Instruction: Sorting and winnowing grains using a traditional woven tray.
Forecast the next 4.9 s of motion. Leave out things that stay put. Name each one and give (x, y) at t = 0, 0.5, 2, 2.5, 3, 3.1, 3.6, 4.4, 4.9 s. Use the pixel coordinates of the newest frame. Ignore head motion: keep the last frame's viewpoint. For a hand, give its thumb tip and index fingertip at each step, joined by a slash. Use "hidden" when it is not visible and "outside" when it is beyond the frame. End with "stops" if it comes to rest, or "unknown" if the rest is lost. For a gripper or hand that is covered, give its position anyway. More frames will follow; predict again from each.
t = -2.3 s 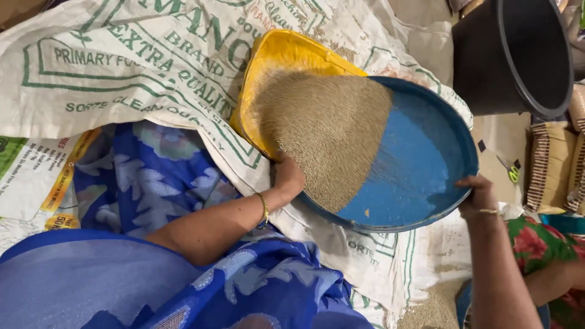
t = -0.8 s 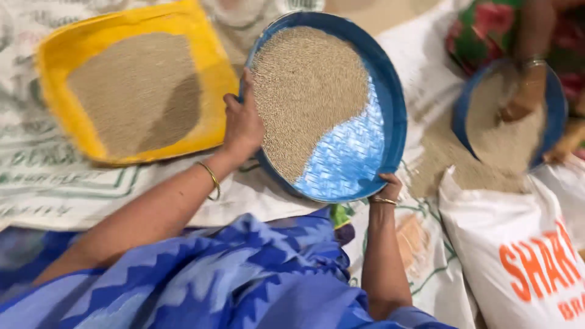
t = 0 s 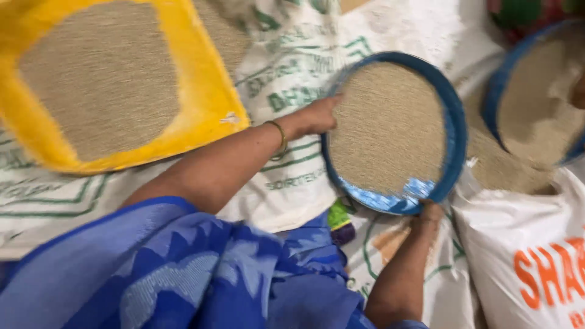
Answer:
round blue sieve: (394, 133) (386, 175) stops
yellow woven winnowing tray: (114, 75) (155, 72) (143, 110) (148, 111) (130, 112) (126, 117) (131, 101) (95, 97) (60, 92)
left hand: (330, 122)/(343, 93) (60, 90)/(6, 76) (67, 142)/(75, 118) (66, 148)/(61, 122) (48, 163)/(47, 133) (46, 164)/(68, 146) (55, 147)/(45, 112) (17, 157)/(19, 127) outside
right hand: (423, 198)/(423, 198) (272, 83)/(276, 73) (274, 90)/(277, 99) (270, 85)/(278, 94) (263, 82)/(271, 87) (258, 84)/(266, 92) (266, 82)/(274, 92) (248, 76)/(256, 85) (239, 70)/(245, 83)

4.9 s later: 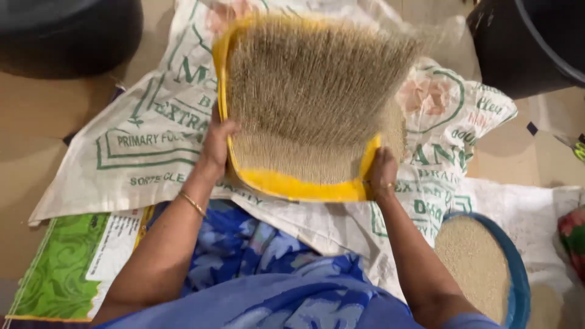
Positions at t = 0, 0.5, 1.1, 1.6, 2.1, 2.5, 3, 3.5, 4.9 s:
yellow woven winnowing tray: (300, 108) (334, 85) (291, 135) (305, 134) (296, 125) (338, 85) (294, 112) (313, 91) (303, 110)
left hand: (236, 126)/(236, 101) (273, 104)/(260, 46) (227, 121)/(232, 121) (245, 132)/(246, 121) (238, 131)/(242, 127) (268, 103)/(260, 45) (222, 106)/(233, 85) (236, 125)/(226, 79) (231, 99)/(239, 89)
right hand: (382, 148)/(377, 158) (395, 150)/(388, 157) (364, 185)/(369, 176) (382, 168)/(380, 175) (373, 162)/(373, 168) (400, 153)/(392, 156) (368, 173)/(364, 178) (397, 145)/(391, 150) (379, 163)/(377, 172)

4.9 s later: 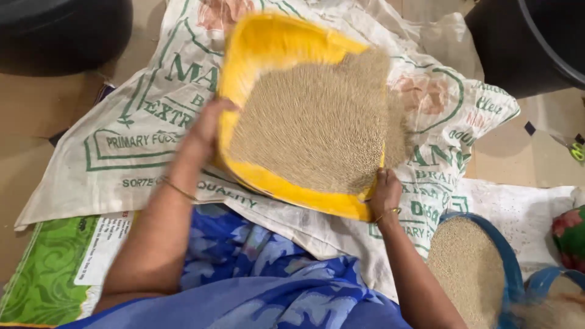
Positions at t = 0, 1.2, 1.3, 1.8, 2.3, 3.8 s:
yellow woven winnowing tray: (303, 117) (295, 99) (287, 131) (324, 101) (280, 128) (328, 95)
left hand: (233, 106)/(241, 96) (227, 122)/(228, 99) (226, 123)/(229, 119) (262, 102)/(261, 69) (220, 121)/(223, 105) (270, 93)/(259, 49)
right hand: (380, 170)/(377, 179) (384, 150)/(376, 159) (366, 158)/(366, 167) (394, 150)/(387, 159) (356, 173)/(352, 179) (396, 154)/(389, 162)

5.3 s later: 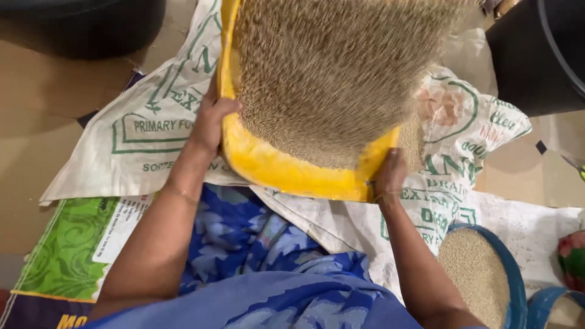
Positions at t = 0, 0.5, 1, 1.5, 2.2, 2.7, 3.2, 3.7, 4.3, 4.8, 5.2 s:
yellow woven winnowing tray: (315, 87) (353, 91) (305, 111) (337, 78) (297, 122) (345, 93) (295, 124) (313, 111) (303, 128) (344, 101) (305, 109)
left hand: (237, 105)/(233, 66) (286, 87)/(268, 26) (239, 84)/(254, 90) (248, 100)/(238, 38) (236, 117)/(237, 102) (283, 92)/(277, 52) (236, 105)/(245, 102) (252, 108)/(248, 85) (246, 115)/(246, 96) (285, 93)/(281, 60) (249, 87)/(258, 79)
right hand: (396, 149)/(387, 158) (404, 159)/(395, 167) (382, 176)/(377, 185) (406, 147)/(396, 153) (379, 157)/(376, 162) (409, 154)/(401, 161) (364, 176)/(360, 183) (389, 159)/(386, 166) (379, 162)/(376, 171) (410, 156)/(402, 163) (371, 180)/(367, 183)

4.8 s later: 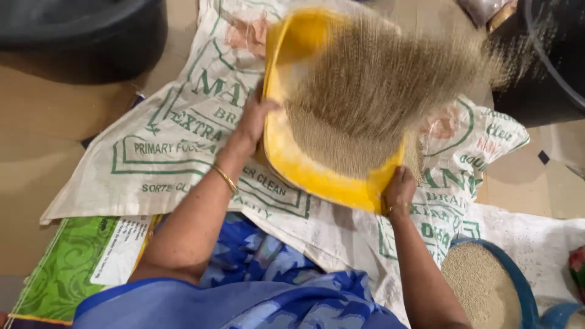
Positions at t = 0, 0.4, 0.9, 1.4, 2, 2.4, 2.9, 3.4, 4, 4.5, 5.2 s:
yellow woven winnowing tray: (336, 113) (299, 121) (321, 103) (326, 99) (337, 106) (300, 134) (322, 94) (313, 108) (335, 108) (304, 129) (307, 124)
left hand: (279, 107)/(275, 76) (244, 103)/(253, 95) (246, 114)/(240, 70) (247, 133)/(243, 88) (270, 122)/(264, 72) (239, 118)/(244, 108) (234, 130)/(228, 75) (239, 135)/(238, 96) (263, 129)/(255, 80) (241, 114)/(253, 109) (250, 121)/(248, 96)
right hand: (403, 164)/(396, 171) (367, 189)/(363, 192) (389, 160)/(385, 165) (403, 162)/(398, 170) (400, 168)/(394, 172) (377, 188)/(372, 197) (394, 155)/(386, 163) (396, 164)/(389, 174) (396, 170)/(390, 178) (377, 185)/(375, 192) (383, 167)/(378, 174)

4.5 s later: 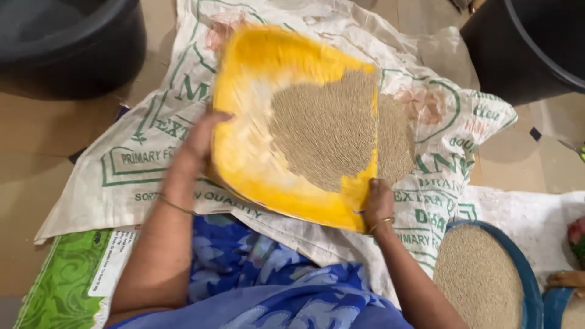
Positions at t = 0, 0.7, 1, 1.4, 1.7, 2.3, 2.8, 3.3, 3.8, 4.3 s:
yellow woven winnowing tray: (295, 128) (298, 123) (303, 125) (292, 150) (335, 104) (291, 141) (297, 128) (299, 123) (331, 102) (289, 122)
left hand: (229, 117)/(242, 111) (239, 124)/(236, 98) (233, 143)/(231, 108) (239, 143)/(239, 132) (276, 116)/(264, 69) (241, 129)/(237, 113) (244, 124)/(239, 106) (242, 127)/(235, 102) (272, 108)/(260, 64) (228, 108)/(235, 90)
right hand: (373, 181)/(372, 188) (378, 161)/(375, 169) (384, 170)/(381, 177) (371, 172)/(370, 182) (398, 163)/(393, 173) (364, 180)/(362, 189) (379, 161)/(376, 168) (379, 164)/(375, 170) (400, 161)/(393, 169) (365, 177)/(362, 184)

